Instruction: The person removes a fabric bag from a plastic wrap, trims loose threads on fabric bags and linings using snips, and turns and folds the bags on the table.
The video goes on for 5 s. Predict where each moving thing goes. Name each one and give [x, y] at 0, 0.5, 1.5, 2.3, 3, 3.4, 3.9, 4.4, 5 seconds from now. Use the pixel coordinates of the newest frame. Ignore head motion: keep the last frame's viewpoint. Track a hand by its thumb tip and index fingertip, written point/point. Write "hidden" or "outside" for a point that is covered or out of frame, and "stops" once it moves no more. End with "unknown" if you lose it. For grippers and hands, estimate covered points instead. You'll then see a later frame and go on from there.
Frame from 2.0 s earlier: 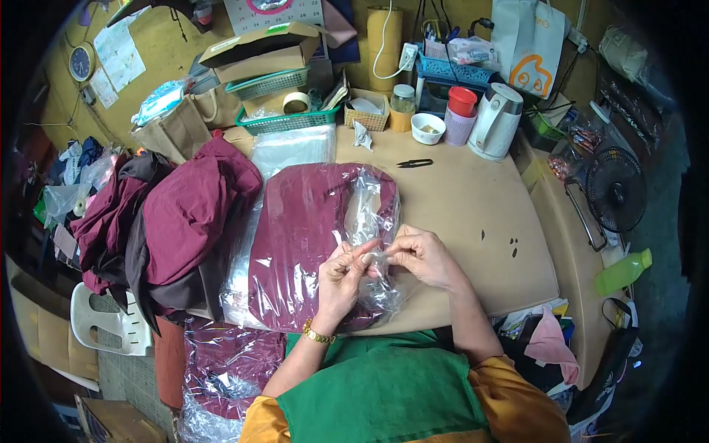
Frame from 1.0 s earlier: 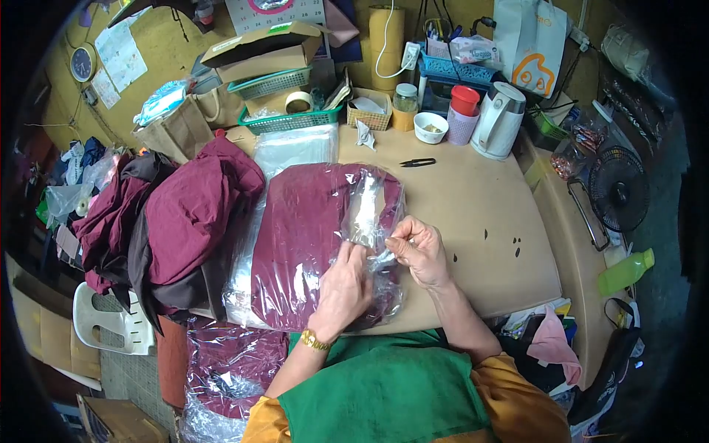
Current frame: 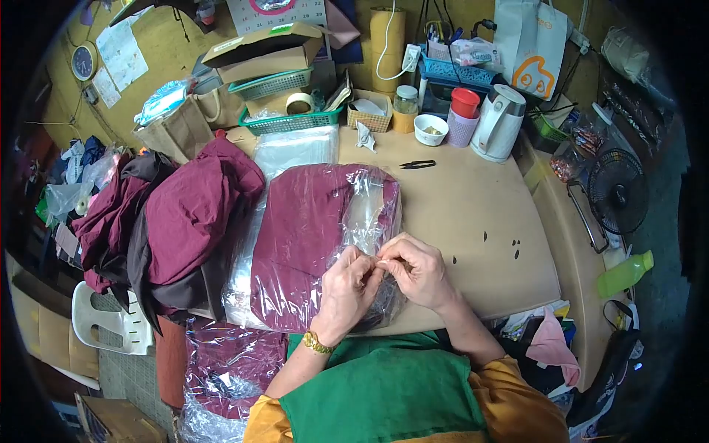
maroon bag in clear plastic wrap: [312, 239] [313, 240] [312, 240] [317, 239] [325, 248] [327, 247] [325, 245] [334, 242] [349, 237]
left hand: [380, 269]/[376, 265] [385, 269]/[383, 262] [386, 271]/[386, 252] [384, 259]/[381, 261] [331, 256]/[313, 233] stops
right hand: [384, 263]/[388, 259] [386, 258]/[393, 255] [397, 261]/[396, 265] [425, 237]/[425, 240] [441, 261]/[453, 238] [463, 278]/[466, 238] [429, 233]/[434, 225] [493, 185]/[493, 178] [482, 203]/[469, 188]

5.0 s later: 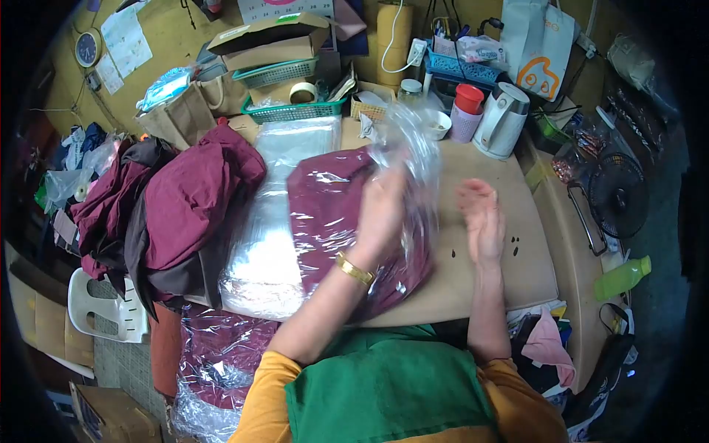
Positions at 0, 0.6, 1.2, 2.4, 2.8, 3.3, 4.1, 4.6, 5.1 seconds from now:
maroon bag in clear plastic wrap: [349, 227] [397, 232] [389, 233] [398, 248] [389, 248] [394, 242] [157, 352] [218, 356] [218, 356]
left hand: [398, 173]/[406, 158] [226, 261]/[252, 245] [239, 218]/[231, 212] [293, 251]/[275, 224] [226, 258]/[217, 257] [189, 250]/[182, 249] [137, 422]/[118, 422] [157, 332]/[155, 337] [100, 190]/[100, 188]
right hand: [484, 196]/[471, 181] [467, 215]/[481, 188] [381, 197]/[391, 175] [413, 295]/[420, 260] [449, 239]/[458, 219] [431, 217]/[445, 196] [180, 315]/[165, 306] [244, 333]/[234, 330] [288, 286]/[284, 281]

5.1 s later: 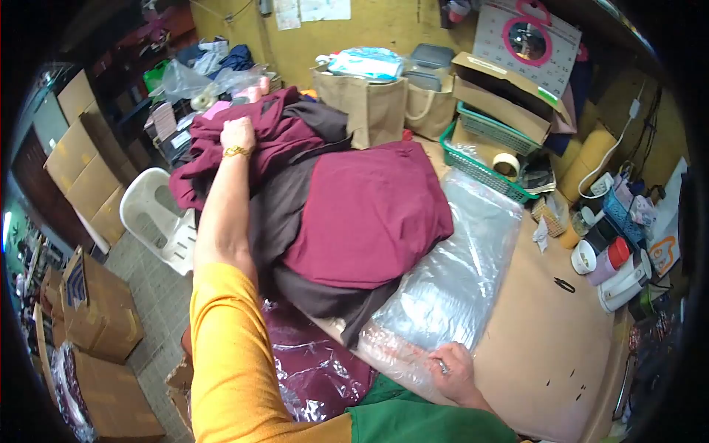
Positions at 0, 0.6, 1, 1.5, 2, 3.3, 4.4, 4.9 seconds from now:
maroon fabric bag with dark lining: [257, 131] [407, 119] [414, 272] [413, 282] [425, 313] [443, 326] [434, 320] [434, 315]
left hand: [245, 123]/[245, 120] outside [363, 342]/[378, 333] [448, 382]/[432, 346] [470, 384]/[464, 357] [489, 384]/[486, 379] [490, 387]/[482, 389] [489, 382]/[480, 388]
right hand: [435, 362]/[435, 357] [468, 347]/[483, 332] [482, 360]/[482, 350] [472, 341]/[474, 321] [501, 348]/[506, 348] [505, 390]/[494, 389] [494, 395]/[485, 396] [497, 389]/[490, 399]

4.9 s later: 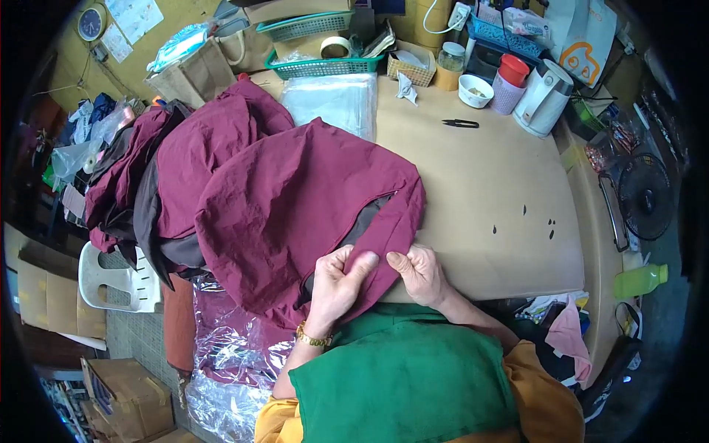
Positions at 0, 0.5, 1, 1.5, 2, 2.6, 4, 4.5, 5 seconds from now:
maroon fabric bag with dark lining: [124, 166] [124, 166] [124, 161] [118, 158] [129, 156] [133, 144] [324, 223] [324, 223] [320, 227]
left hand: [370, 252]/[371, 263] [186, 165]/[184, 158] [112, 179]/[113, 181] [107, 134]/[105, 131] [122, 168]/[119, 166] [104, 159]/[101, 158] [303, 280]/[307, 275] [315, 279]/[299, 268] [302, 288]/[299, 289]
right hand: [387, 256]/[398, 271] [425, 229]/[443, 249] [424, 228]/[441, 247] [423, 228]/[439, 248] [422, 228]/[439, 248] [424, 228]/[436, 248] [318, 285]/[331, 274] [331, 282]/[333, 271] [337, 283]/[341, 271]

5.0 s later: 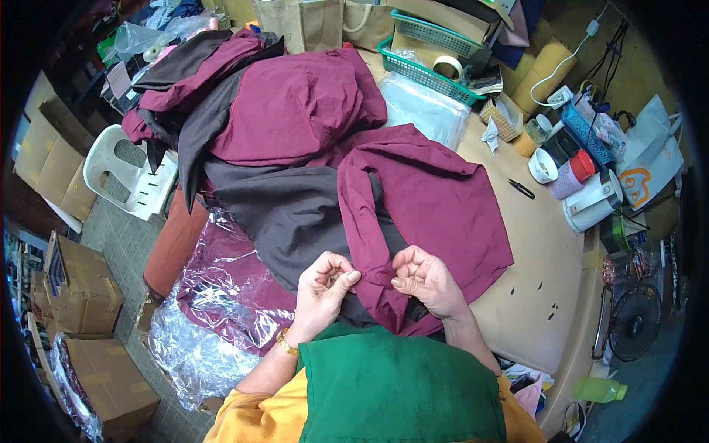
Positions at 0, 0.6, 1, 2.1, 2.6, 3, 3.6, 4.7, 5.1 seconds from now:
maroon fabric bag with dark lining: [380, 207] [380, 207] [380, 207] [380, 207] [380, 207] [380, 207] [376, 216] [358, 236] [179, 39]
maroon fabric bag with dark lining: [393, 224] [396, 221] [396, 219] [394, 219] [392, 228] [380, 221] [111, 35] [184, 48] hidden
left hand: [356, 272]/[351, 272] [373, 285]/[356, 291] [377, 298]/[361, 299] [355, 258]/[359, 275] [281, 242]/[257, 230] [417, 303]/[418, 270] unknown
right hand: [394, 281]/[400, 272] [392, 261]/[402, 271] [378, 254]/[379, 259] [396, 247]/[406, 270] [490, 237]/[508, 223] [402, 292]/[396, 283] [463, 242]/[472, 234] [427, 227]/[424, 222] [432, 244]/[429, 240]

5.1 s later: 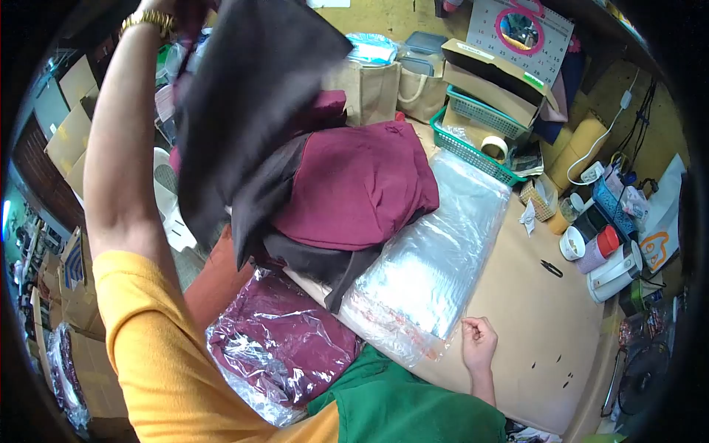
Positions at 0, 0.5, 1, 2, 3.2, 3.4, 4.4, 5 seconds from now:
maroon fabric bag with dark lining: [249, 100] [261, 106] [269, 110] stops
maroon fabric bag with dark lining: [349, 188] [349, 188] [354, 186] [465, 328] [475, 351] [476, 349] [481, 346] [493, 356]
black thread snips: [552, 268] [552, 268] [552, 268] [552, 268] hidden hidden [511, 292] [487, 309]
left hand: outside [288, 127]/[280, 112] [359, 236]/[377, 198] [406, 361]/[411, 340] [447, 314]/[456, 290] [443, 332]/[448, 302] [449, 293]/[457, 289] [450, 325]/[455, 320]
right hand: [469, 326]/[466, 323] [467, 324]/[465, 322] [466, 324]/[465, 320] [490, 355]/[502, 326] [498, 292]/[503, 262] [449, 311]/[446, 297] [505, 285]/[498, 287] [464, 321]/[464, 309]

